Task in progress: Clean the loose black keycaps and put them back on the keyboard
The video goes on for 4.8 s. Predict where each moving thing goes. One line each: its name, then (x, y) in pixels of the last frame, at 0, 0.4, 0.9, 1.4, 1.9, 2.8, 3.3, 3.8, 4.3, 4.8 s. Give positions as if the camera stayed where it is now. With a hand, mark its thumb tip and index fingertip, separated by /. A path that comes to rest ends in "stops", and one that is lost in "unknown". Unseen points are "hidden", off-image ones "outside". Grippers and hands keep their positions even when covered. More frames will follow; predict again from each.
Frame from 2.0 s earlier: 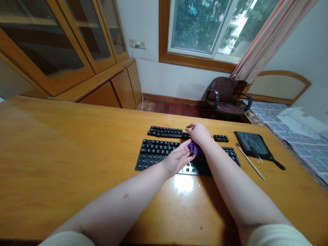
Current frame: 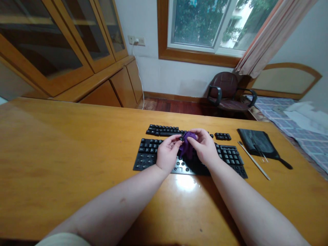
purple cloth: (188, 146) (187, 149) (187, 152) (187, 151) (185, 153) (186, 150) (185, 152) (183, 152) (184, 152) (191, 149)
black keycap: (182, 138) (184, 140) (183, 140) (183, 140) (184, 140) (184, 138) (183, 139) (183, 139) (183, 139) (187, 144)
left hand: (182, 141)/(181, 136) (184, 144)/(184, 138) (181, 142)/(184, 137) (183, 144)/(184, 136) (186, 145)/(181, 141) (183, 142)/(183, 135) (182, 141)/(183, 137) (183, 142)/(185, 137) (182, 141)/(182, 139) (187, 147)/(185, 142)
right hand: (190, 138)/(189, 132) (187, 139)/(184, 136) (187, 140)/(184, 137) (186, 141)/(185, 138) (187, 141)/(186, 138) (187, 140)/(188, 137) (186, 142)/(187, 140) (187, 140)/(188, 138) stops

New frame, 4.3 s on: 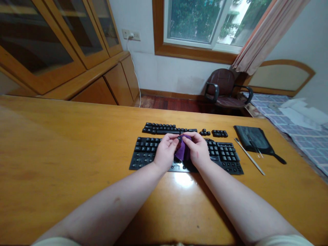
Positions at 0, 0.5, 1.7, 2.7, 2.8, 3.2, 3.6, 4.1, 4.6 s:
purple cloth: (181, 150) (188, 147) (187, 146) (186, 148) (186, 148) (186, 148) hidden hidden hidden
black keycap: (180, 137) (183, 142) (179, 146) (178, 156) (178, 156) (179, 151) (178, 156) (178, 156) hidden
left hand: (179, 139)/(178, 137) (184, 145)/(182, 140) (169, 138)/(170, 130) (169, 137)/(172, 133) stops
right hand: (184, 138)/(185, 135) (185, 137)/(185, 135) (180, 149)/(178, 144) (178, 159)/(179, 156) (179, 159)/(179, 155) (180, 154)/(180, 151) (178, 158)/(179, 155) (179, 159)/(179, 156) (177, 163)/(181, 163)

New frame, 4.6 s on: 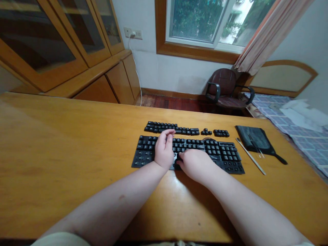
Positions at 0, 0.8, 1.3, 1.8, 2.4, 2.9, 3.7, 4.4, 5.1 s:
purple cloth: hidden (191, 141) (189, 137) (187, 133) (200, 157) (190, 140) (186, 147) stops
black keycap: (176, 125) (176, 125) (176, 125) (180, 130) (186, 139) (182, 136) (180, 136) (183, 137) (180, 136)
left hand: (170, 135)/(174, 131) (188, 144)/(189, 131) (174, 132)/(184, 128) (173, 131)/(183, 127) (186, 143)/(187, 136) (183, 140)/(181, 133) (181, 138)/(179, 135) (181, 140)/(182, 136) (179, 137)/(179, 129)
right hand: (179, 161)/(182, 162) (183, 123)/(183, 123) unknown

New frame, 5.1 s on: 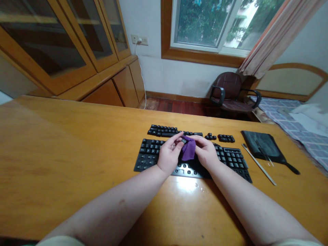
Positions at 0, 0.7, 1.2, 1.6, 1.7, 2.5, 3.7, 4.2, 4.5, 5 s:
purple cloth: (189, 150) (190, 151) (192, 154) (192, 149) (190, 152) (198, 147) (193, 156) (206, 164) hidden hidden
black keycap: (183, 140) (186, 144) (188, 149) (186, 143) (185, 144) (182, 139) (187, 144) (188, 151) (179, 158) (178, 158)
left hand: (182, 142)/(183, 133) (185, 142)/(182, 138) (187, 148)/(184, 143) (190, 147)/(178, 145) (189, 148)/(178, 148) (183, 143)/(180, 135) (184, 145)/(185, 144) (175, 157)/(176, 154) (172, 157)/(174, 156) (171, 157)/(176, 157)
right hand: (189, 144)/(186, 138) (189, 147)/(187, 141) (190, 150)/(188, 146) (191, 145)/(189, 141) (189, 148)/(188, 143) (200, 140)/(197, 140) (190, 145)/(189, 144) (189, 156)/(187, 151) (181, 161)/(179, 157) (179, 161)/(178, 159)

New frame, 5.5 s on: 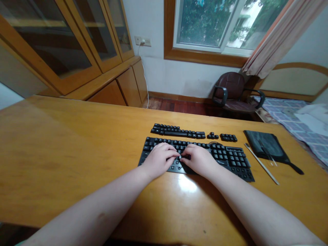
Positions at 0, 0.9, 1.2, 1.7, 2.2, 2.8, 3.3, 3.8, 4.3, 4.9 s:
purple cloth: hidden (190, 145) (186, 145) (186, 146) (187, 145) (192, 143) (185, 147) (186, 148) (186, 152) (188, 156)
black keycap: (178, 128) (178, 128) (179, 126) (179, 124) (180, 123) (186, 142) (183, 140) (182, 141) (185, 145) (186, 143)
left hand: (175, 157)/(180, 157) (171, 137)/(173, 137) (178, 124)/(178, 124) (181, 124)/(180, 123) (180, 125)/(181, 123) (185, 144)/(184, 140) (182, 143)/(185, 137) (183, 146)/(181, 141) (183, 146)/(184, 144) (185, 146)/(186, 144)
right hand: (182, 159)/(182, 157) (196, 147)/(191, 141) (192, 145)/(187, 141) (192, 145)/(187, 142) (193, 145)/(192, 142) (194, 144)/(195, 140) (187, 148)/(189, 144) (188, 148)/(185, 140) (187, 151)/(185, 142) (190, 147)/(186, 144)

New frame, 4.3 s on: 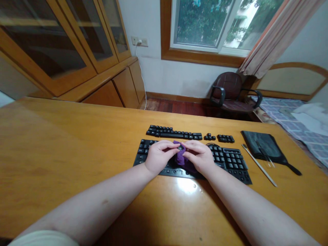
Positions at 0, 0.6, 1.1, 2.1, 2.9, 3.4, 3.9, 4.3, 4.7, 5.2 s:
purple cloth: (181, 155) (184, 159) (183, 155) (181, 159) (184, 154) (184, 159) (189, 154) (192, 150) stops
black keycap: (180, 148) (181, 146) (177, 142) (181, 148) (179, 145) (179, 144) (178, 143) hidden hidden hidden
left hand: (178, 149)/(180, 146) (180, 149)/(182, 146) (176, 144)/(179, 138) (180, 148)/(179, 141) (178, 149)/(177, 140) (178, 151)/(182, 145) (177, 144)/(181, 137) (169, 153)/(172, 149) (170, 162)/(171, 161) (169, 160)/(171, 161)
right hand: (183, 153)/(181, 144) (186, 150)/(181, 146) (188, 146)/(183, 141) (183, 151)/(181, 145) (187, 144)/(185, 141) (183, 149)/(185, 146) unknown

